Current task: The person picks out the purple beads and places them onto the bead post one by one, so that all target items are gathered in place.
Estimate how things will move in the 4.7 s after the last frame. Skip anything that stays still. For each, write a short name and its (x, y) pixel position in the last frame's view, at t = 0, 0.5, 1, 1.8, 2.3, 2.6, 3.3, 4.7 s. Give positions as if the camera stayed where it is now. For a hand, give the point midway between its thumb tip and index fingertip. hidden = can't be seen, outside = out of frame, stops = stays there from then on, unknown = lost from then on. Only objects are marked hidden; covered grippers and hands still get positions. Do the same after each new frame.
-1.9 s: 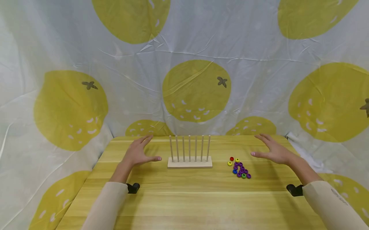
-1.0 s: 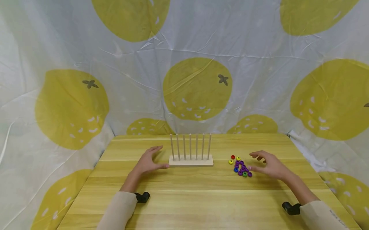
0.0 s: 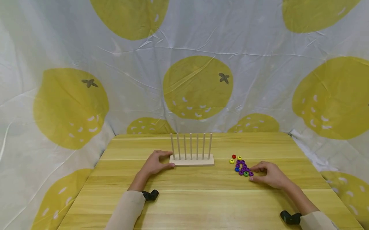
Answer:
purple bead: (251, 174) (251, 172) (251, 165) (233, 143) (215, 132) (207, 129) (188, 127) (171, 134)
right hand: (247, 175) (248, 175) (247, 167) (229, 146) (211, 135) (202, 131) (182, 129) (166, 137)

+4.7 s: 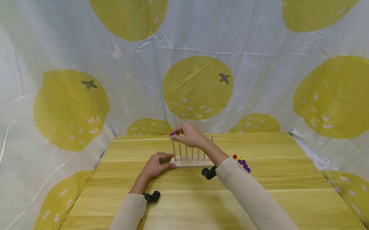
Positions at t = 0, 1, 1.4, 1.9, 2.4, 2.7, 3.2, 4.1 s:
purple bead: (172, 135) (176, 160) stops
right hand: (166, 138) (182, 131) (195, 131) (215, 136) (230, 144) (238, 150) (246, 162) (246, 172)

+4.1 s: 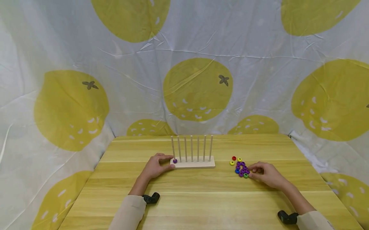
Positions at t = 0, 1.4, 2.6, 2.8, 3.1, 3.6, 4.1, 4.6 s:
purple bead: (248, 171) (247, 159) (221, 138) (217, 135) (211, 133) (201, 131) (191, 132) (179, 133)
right hand: (245, 173) (244, 161) (217, 140) (214, 137) (208, 135) (196, 133) (186, 135) (175, 135)

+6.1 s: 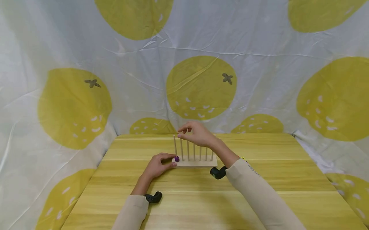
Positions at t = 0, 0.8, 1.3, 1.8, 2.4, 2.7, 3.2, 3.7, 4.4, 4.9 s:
purple bead: (246, 164) (246, 164) (246, 164) (246, 164) (246, 164) (246, 164) (245, 163) (246, 163) (246, 157) (242, 147)
right hand: (174, 135) (205, 132) (225, 140) (237, 149) (244, 158) (245, 162) (244, 163) (244, 164) (244, 159) (240, 150)

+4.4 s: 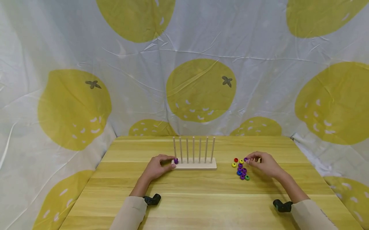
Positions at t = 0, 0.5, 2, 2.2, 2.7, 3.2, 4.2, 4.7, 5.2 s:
purple bead: (246, 159) (241, 149) (207, 134) (203, 134) (192, 135) (178, 136) (176, 157) stops
right hand: (243, 161) (239, 152) (205, 136) (201, 135) (189, 136) (176, 138) (170, 138) (174, 137) (185, 137)

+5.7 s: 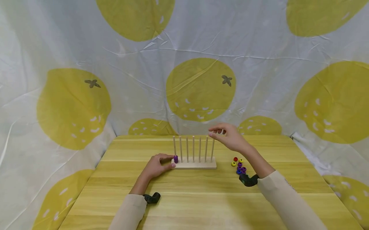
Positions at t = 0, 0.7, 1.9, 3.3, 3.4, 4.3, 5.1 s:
purple bead: (244, 169) (244, 169) (244, 169) (245, 167) (247, 165) (238, 146) (213, 131)
right hand: (205, 134) (233, 145) (245, 166) (243, 168) (244, 167) (234, 148) (210, 133)

